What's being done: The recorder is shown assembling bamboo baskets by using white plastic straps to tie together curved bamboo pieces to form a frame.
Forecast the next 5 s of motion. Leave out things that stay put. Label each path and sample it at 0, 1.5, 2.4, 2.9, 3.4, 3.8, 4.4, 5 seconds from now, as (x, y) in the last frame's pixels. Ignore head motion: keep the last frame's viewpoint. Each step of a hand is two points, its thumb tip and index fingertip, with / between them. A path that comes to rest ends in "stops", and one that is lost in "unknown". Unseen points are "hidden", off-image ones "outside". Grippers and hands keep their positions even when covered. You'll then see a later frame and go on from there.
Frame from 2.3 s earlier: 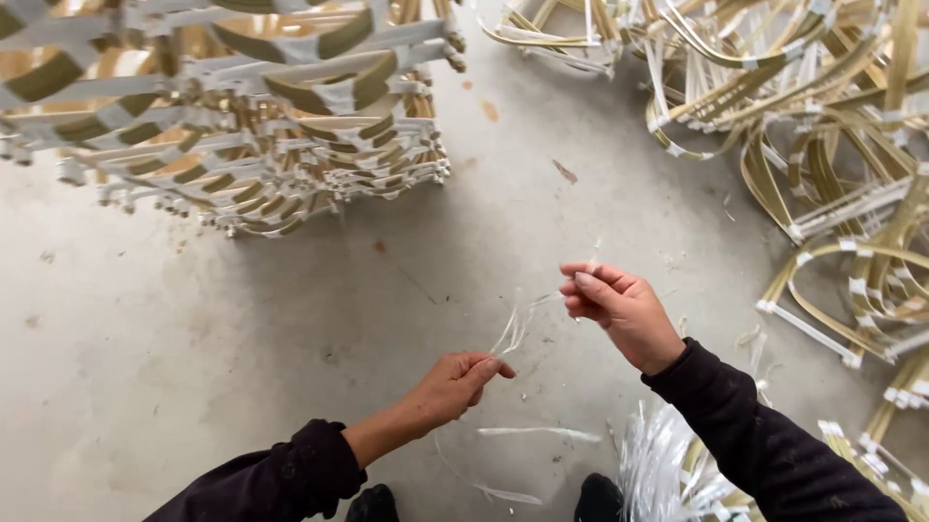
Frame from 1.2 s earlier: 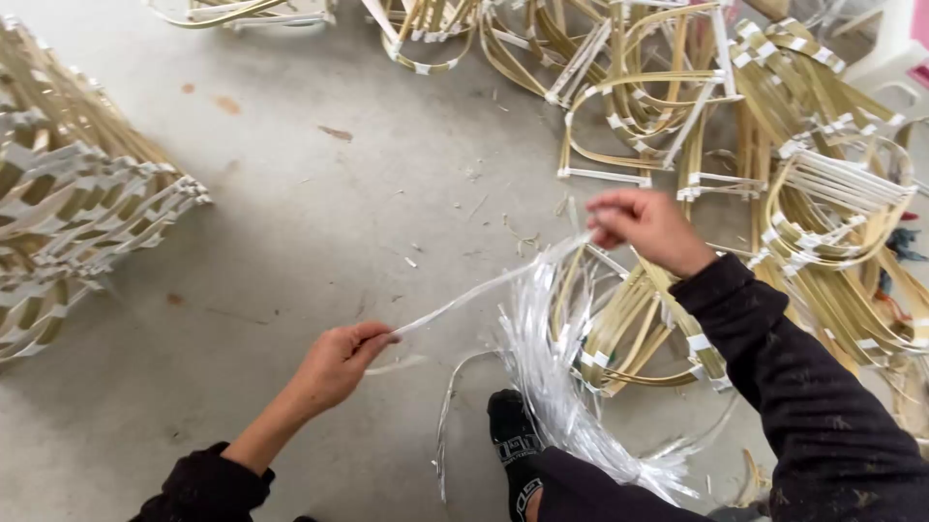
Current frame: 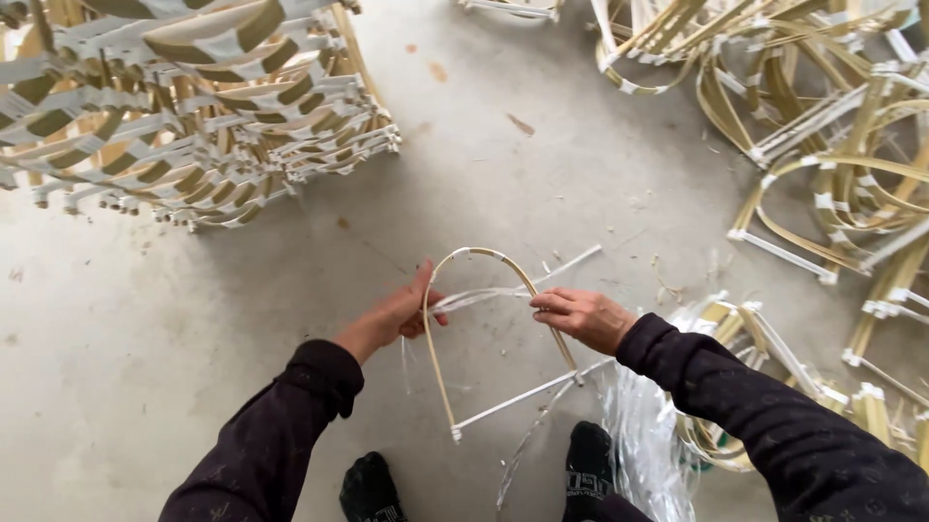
white plastic strap: (479, 296) (505, 266) stops
U-shaped bamboo frame: (501, 334) (506, 290) (506, 290) (506, 290) (506, 290) (506, 290) hidden hidden
U-shaped bamboo frame: hidden (730, 385) (519, 259) (506, 283) (506, 283) (506, 283) (506, 283) hidden
bunch of U-shaped bamboo frames: (726, 377) (726, 377) (726, 377) (726, 377) (747, 329) (703, 205) (373, 230) (507, 286)
left hand: (426, 268)/(446, 305) (448, 318)/(453, 278) (457, 267)/(462, 247) (460, 293)/(447, 262) (463, 281)/(452, 248) (638, 287)/(639, 233) (334, 218)/(324, 185) (457, 260)/(444, 252)
right hand: (557, 319)/(539, 315) (691, 370)/(716, 382) (592, 284)/(577, 267) (639, 329)/(639, 313) (744, 320)/(748, 316) (687, 294)/(694, 270) (574, 287)/(563, 285) (593, 282)/(586, 265)

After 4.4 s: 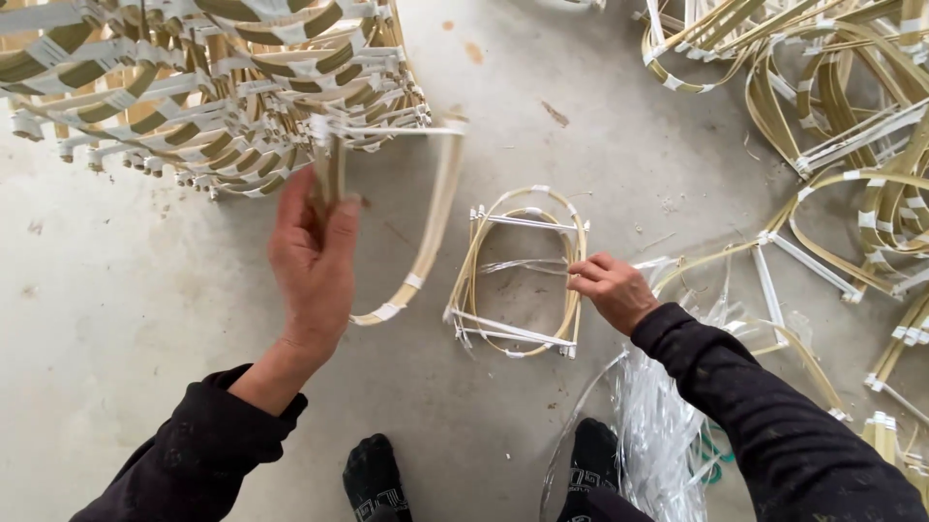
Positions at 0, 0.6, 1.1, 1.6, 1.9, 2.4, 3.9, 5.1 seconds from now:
bunch of U-shaped bamboo frames: (386, 218) (517, 278) (515, 276) (515, 276) (515, 276) (515, 276) hidden hidden
U-shaped bamboo frame: (711, 297) (711, 297) (703, 292) (683, 211) (517, 257) (549, 241) (507, 265) (507, 265)
U-shaped bamboo frame: hidden hidden hidden hidden (778, 368) (778, 368) (638, 213) (495, 263)
left hand: (344, 201)/(334, 166) (467, 250)/(453, 240) (466, 275)/(459, 249) (468, 260)/(450, 237) (458, 243)/(468, 251) (489, 253)/(492, 253) (452, 259)/(449, 227) (447, 247)/(437, 226)
right hand: (586, 283)/(575, 280) (606, 279)/(600, 261) (686, 343)/(688, 342) (752, 224)/(736, 208) (583, 214)/(568, 205) (498, 334)/(510, 312) (676, 308)/(679, 282) (817, 432)/(834, 451)

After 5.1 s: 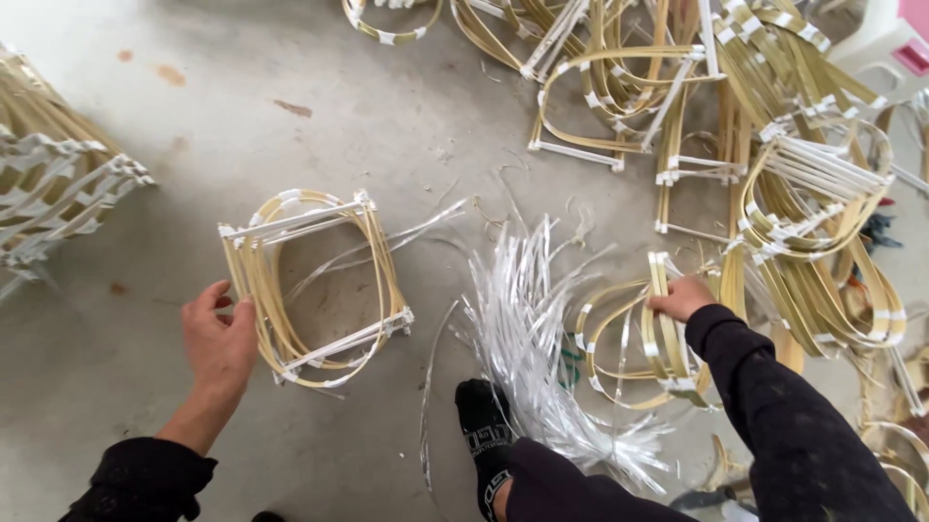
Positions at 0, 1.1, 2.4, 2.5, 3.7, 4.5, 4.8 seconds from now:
bunch of U-shaped bamboo frames: (671, 331) (92, 335) (321, 286) (321, 286) (321, 286) hidden hidden
U-shaped bamboo frame: hidden hidden (671, 277) (676, 215) (329, 285) stops
U-shaped bamboo frame: (627, 345) (627, 345) (627, 345) (627, 345) (623, 333) (607, 146) (291, 298)
left hand: (246, 300)/(226, 284) (43, 374)/(58, 359) (251, 290)/(228, 265) (254, 294)/(227, 271) (239, 309)/(237, 295) (211, 313)/(212, 298) (216, 295)/(245, 278)
right hand: (649, 294)/(667, 301) (407, 285)/(388, 291) (653, 302)/(660, 294) (661, 245)/(674, 243) (594, 320)/(603, 332) (697, 169)/(687, 171) (457, 275)/(440, 263)

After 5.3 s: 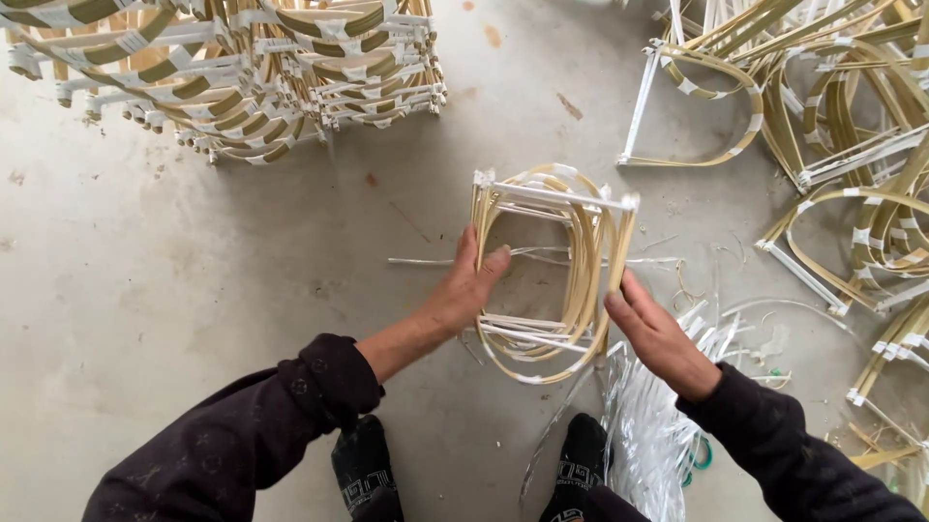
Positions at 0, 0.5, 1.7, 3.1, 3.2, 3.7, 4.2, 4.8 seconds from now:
white plastic strap: (428, 262) (428, 262) (472, 277) (486, 259) (487, 266) (489, 258) (511, 232) (503, 248)
left hand: (502, 250)/(473, 220) (472, 234)/(494, 239) (434, 300)/(434, 291) (469, 269)/(476, 265) (474, 265)/(484, 261) (474, 251)/(484, 246) (510, 240)/(515, 245) (493, 267)/(503, 257)
right hand: (614, 293)/(611, 256) (631, 249)/(588, 250) (545, 271)/(537, 257) (521, 285)/(509, 276) (511, 283)/(499, 278) (512, 280)/(502, 264) (524, 242)/(513, 229) (514, 247)/(506, 255)

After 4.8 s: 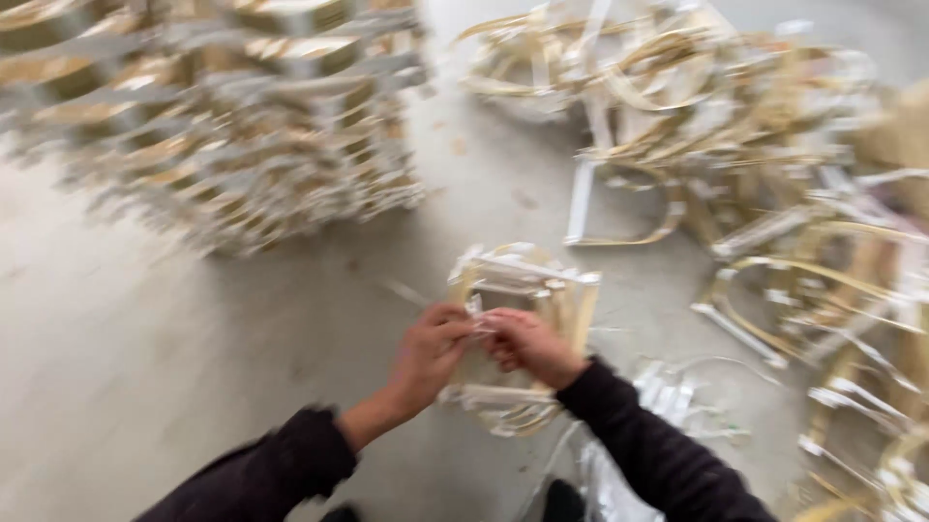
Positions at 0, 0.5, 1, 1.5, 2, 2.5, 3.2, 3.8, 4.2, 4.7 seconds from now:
white plastic strap: (476, 322) (461, 325) (462, 329) (447, 306) (443, 313) (442, 313) (439, 321) (460, 322) (472, 316) (490, 307)
left hand: (470, 340)/(477, 330) (420, 315)/(438, 324) (437, 311)/(431, 327) (433, 306)/(441, 315) (436, 330)/(435, 319) (432, 313)/(431, 316) (431, 321)/(432, 315) (456, 328)/(445, 326) (496, 330)/(490, 307) (508, 344)/(514, 330)
right hand: (488, 321)/(481, 329) (484, 309)/(475, 317) (489, 306)/(486, 319) (457, 312)/(451, 305) (446, 317)/(447, 315) (447, 323)/(446, 317) (443, 328)/(445, 324) (474, 317)/(470, 312) (546, 280)/(544, 264) (585, 348)/(588, 333)

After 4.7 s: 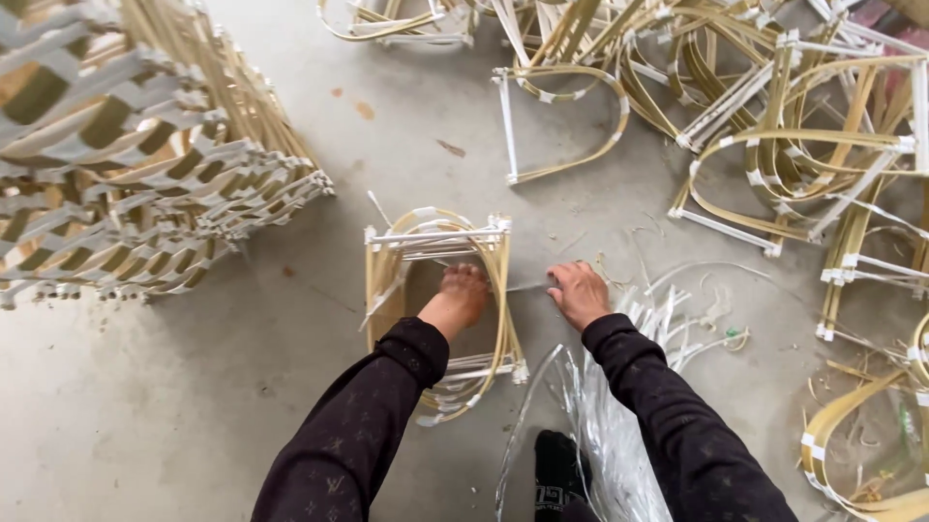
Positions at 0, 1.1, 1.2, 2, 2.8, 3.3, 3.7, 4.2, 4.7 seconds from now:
white plastic strap: (530, 286) (540, 308) (545, 311) (505, 311) (537, 324) (535, 313) (536, 322) (519, 315) (524, 306)
left hand: (471, 303)/(477, 287) (466, 303)/(476, 294) (469, 303)/(475, 297) (461, 304)/(455, 306) (531, 338)/(540, 323) (525, 329)/(532, 329) (528, 321)/(534, 318) (516, 332)/(523, 327) (513, 314)/(514, 311)
right hand: (549, 291)/(549, 275) (591, 312)/(597, 308) (610, 312)/(616, 311) (586, 287)/(586, 282) (547, 330)/(544, 322) (546, 309)/(545, 301) (536, 327)/(522, 320) (533, 314)/(522, 319) (538, 290)/(538, 298)

